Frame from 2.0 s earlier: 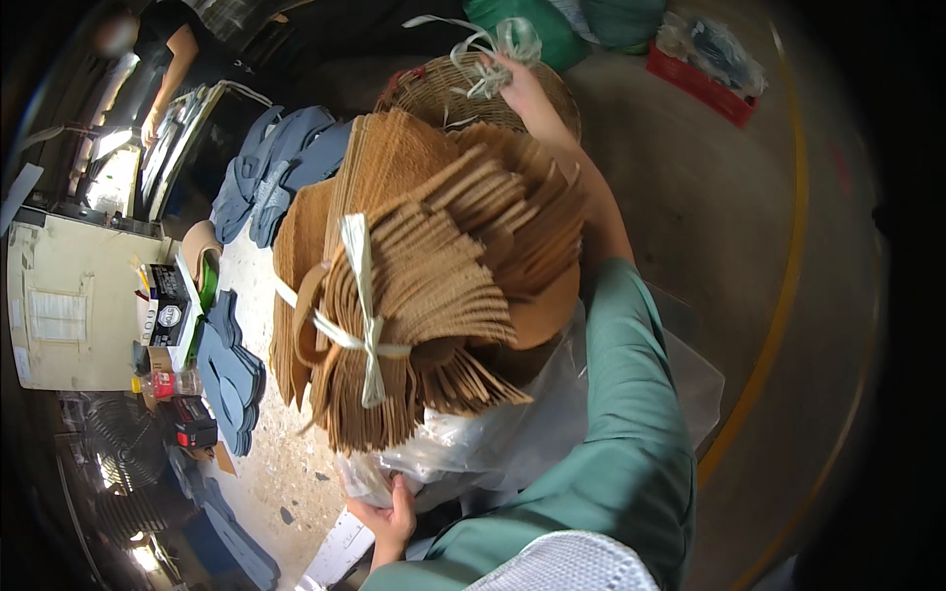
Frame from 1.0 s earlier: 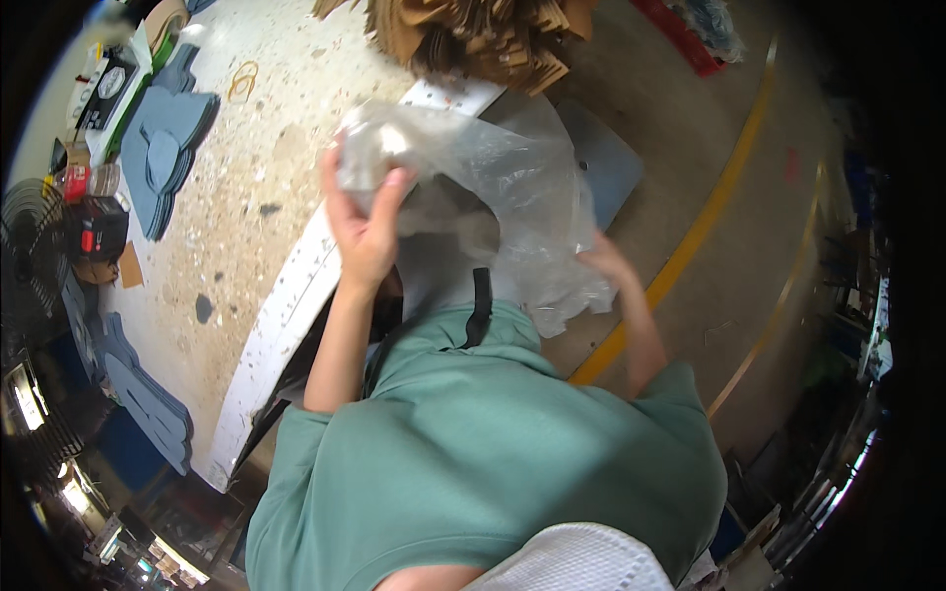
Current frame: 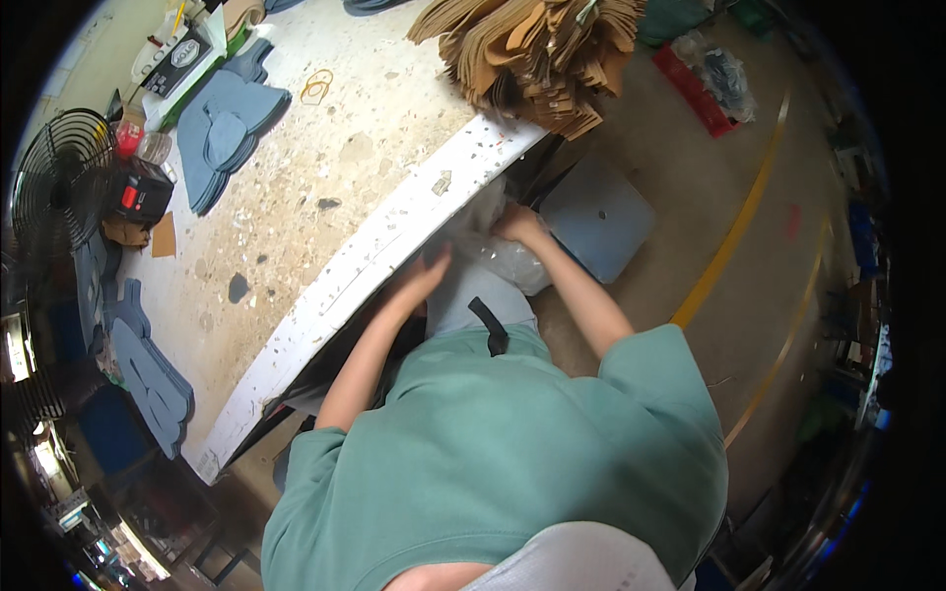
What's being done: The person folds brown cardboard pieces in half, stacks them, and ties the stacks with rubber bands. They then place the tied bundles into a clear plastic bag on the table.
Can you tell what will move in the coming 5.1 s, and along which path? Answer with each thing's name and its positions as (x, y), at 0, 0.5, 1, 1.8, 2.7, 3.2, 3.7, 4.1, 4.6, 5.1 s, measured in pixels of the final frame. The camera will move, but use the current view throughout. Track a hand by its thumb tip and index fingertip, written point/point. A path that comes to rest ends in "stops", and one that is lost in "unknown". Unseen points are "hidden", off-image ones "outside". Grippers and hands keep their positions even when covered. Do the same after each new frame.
clear plastic bag: (500, 248) (524, 241) (537, 230) (504, 240) (587, 173) (578, 175) (523, 196) stops
bundle of brown strips: (532, 38) (532, 38) (532, 38) (532, 38) (532, 38) (532, 38) (532, 38) (530, 10) (509, 11) (381, 40)
white tie string: (584, 12) (584, 12) (584, 12) (584, 12) (584, 12) (584, 12) (584, 12) outside outside (297, 16)
left hand: (460, 259)/(435, 220) (502, 232)/(497, 195) (520, 234)/(498, 211) (490, 231)/(492, 236) (368, 230)/(371, 215) (390, 229)/(395, 219) (420, 236)/(420, 228) (424, 239)/(424, 231) (422, 239)/(422, 234) (319, 348)/(323, 340)
right hand: (484, 234)/(497, 213) (530, 233)/(542, 193) (548, 216)/(549, 206) (516, 245)/(528, 201) (564, 167)/(566, 157) (540, 162)/(549, 148) (666, 46)/(673, 31) (506, 16)/outside outside (372, 10)/outside

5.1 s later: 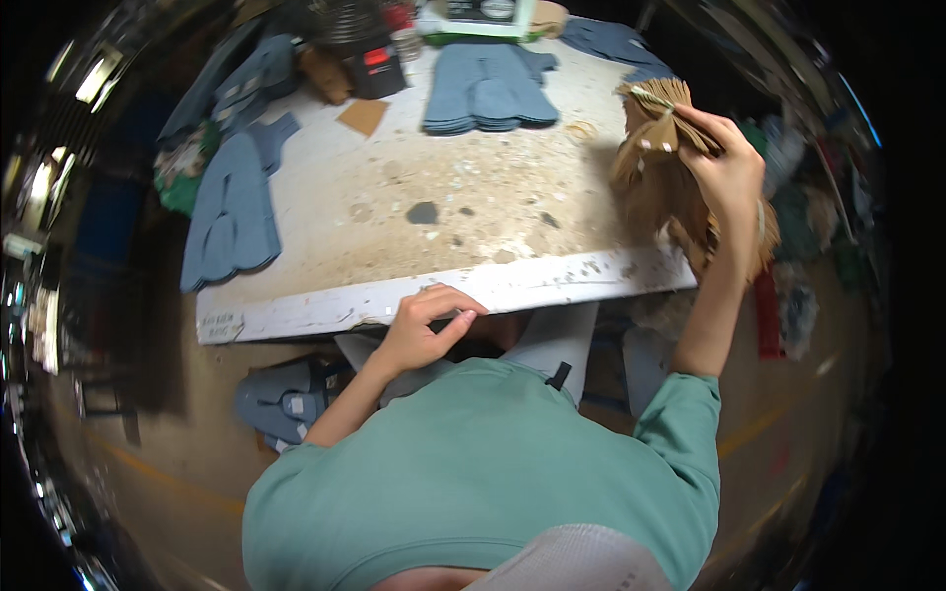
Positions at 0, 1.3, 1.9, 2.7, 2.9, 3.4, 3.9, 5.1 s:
bundle of brown strips: (665, 155) (449, 255) (443, 263) (438, 264) (453, 256) (449, 247) (444, 247) (442, 242)
white tie string: (650, 99) (443, 203) (447, 204) (440, 203) (439, 203) (438, 194) (430, 191) (490, 215)
left hand: (468, 314)/(476, 310) (454, 243)/(419, 152) (479, 275)/(410, 193) (470, 269)/(424, 193) (464, 248)/(409, 173) (457, 258)/(411, 162) (418, 216)/(397, 172) (485, 266)/(447, 181)
right hand: (691, 145)/(683, 105) (491, 242)/(494, 188) (451, 223)/(441, 203) (432, 209)/(436, 203) (460, 164)/(465, 155) (437, 206)/(443, 215) (448, 210)/(460, 216) (503, 166)/(492, 195)

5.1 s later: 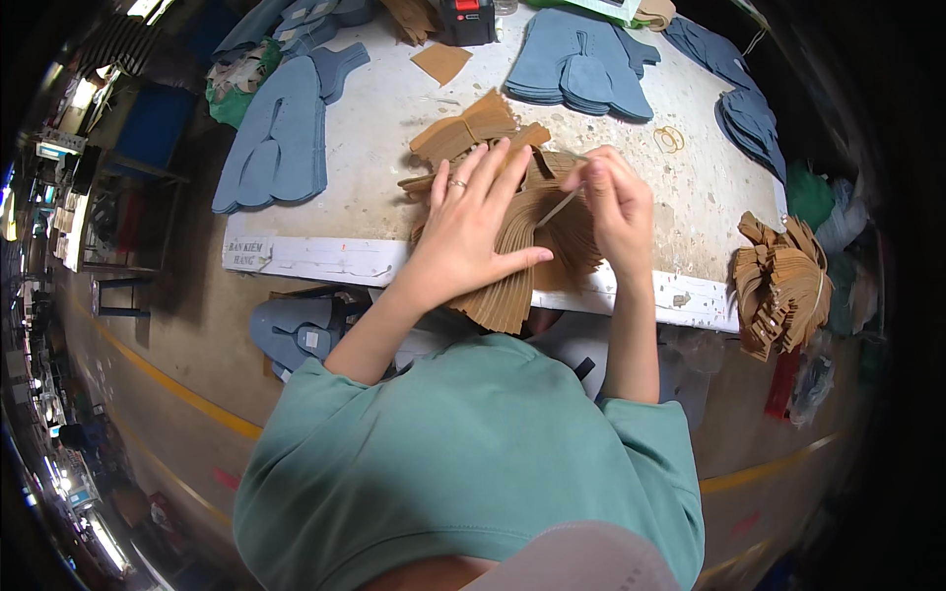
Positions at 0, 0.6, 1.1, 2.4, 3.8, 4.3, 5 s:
bundle of brown strips: (503, 219) (496, 176) (508, 176) (508, 176) (508, 176) (480, 166) (475, 175)
white tie string: (562, 204) (756, 204) (704, 222) (801, 264) hidden hidden hidden
left hand: (542, 255)/(523, 155) (524, 191)/(502, 136) (558, 223)/(558, 180) (613, 305)/(632, 278) (455, 194)/(454, 199) (482, 280)/(476, 233) (532, 197)/(547, 156)
right hand: (591, 157)/(569, 184) (872, 295)/(852, 276) (705, 236)/(735, 206) (812, 268)/(811, 261) (555, 215)/(557, 206) (465, 178)/(525, 157) (536, 211)/(552, 158)

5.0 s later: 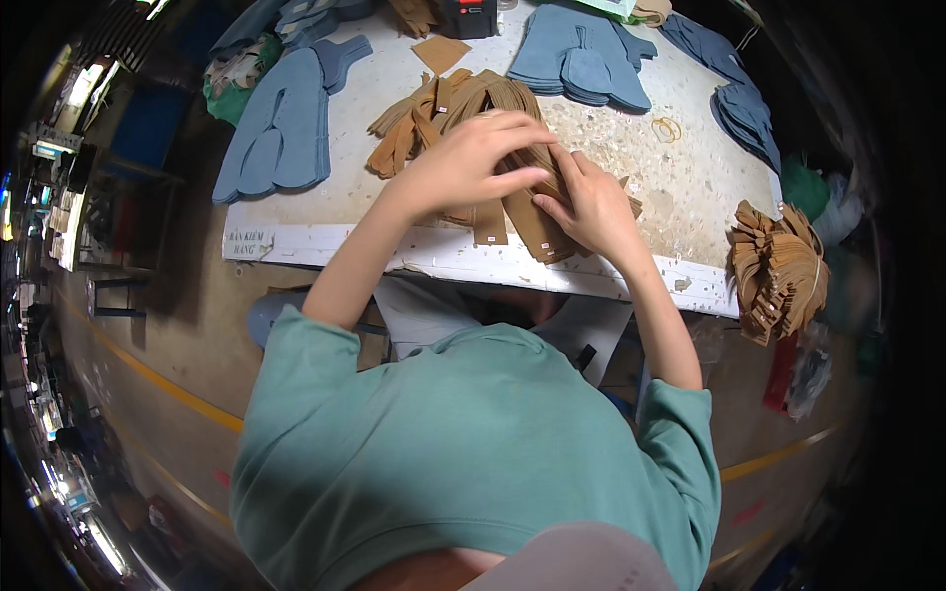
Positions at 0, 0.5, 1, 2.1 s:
flat stack of brown strips: (565, 185) (605, 165) (661, 172) (646, 205)
left hand: (536, 182)/(551, 142) (570, 168)/(584, 136) (659, 186)/(643, 158) (609, 279)/(614, 210)
right hand: (538, 198)/(554, 146) (624, 206)/(644, 168) (735, 150)/(749, 129) (650, 229)/(656, 198)

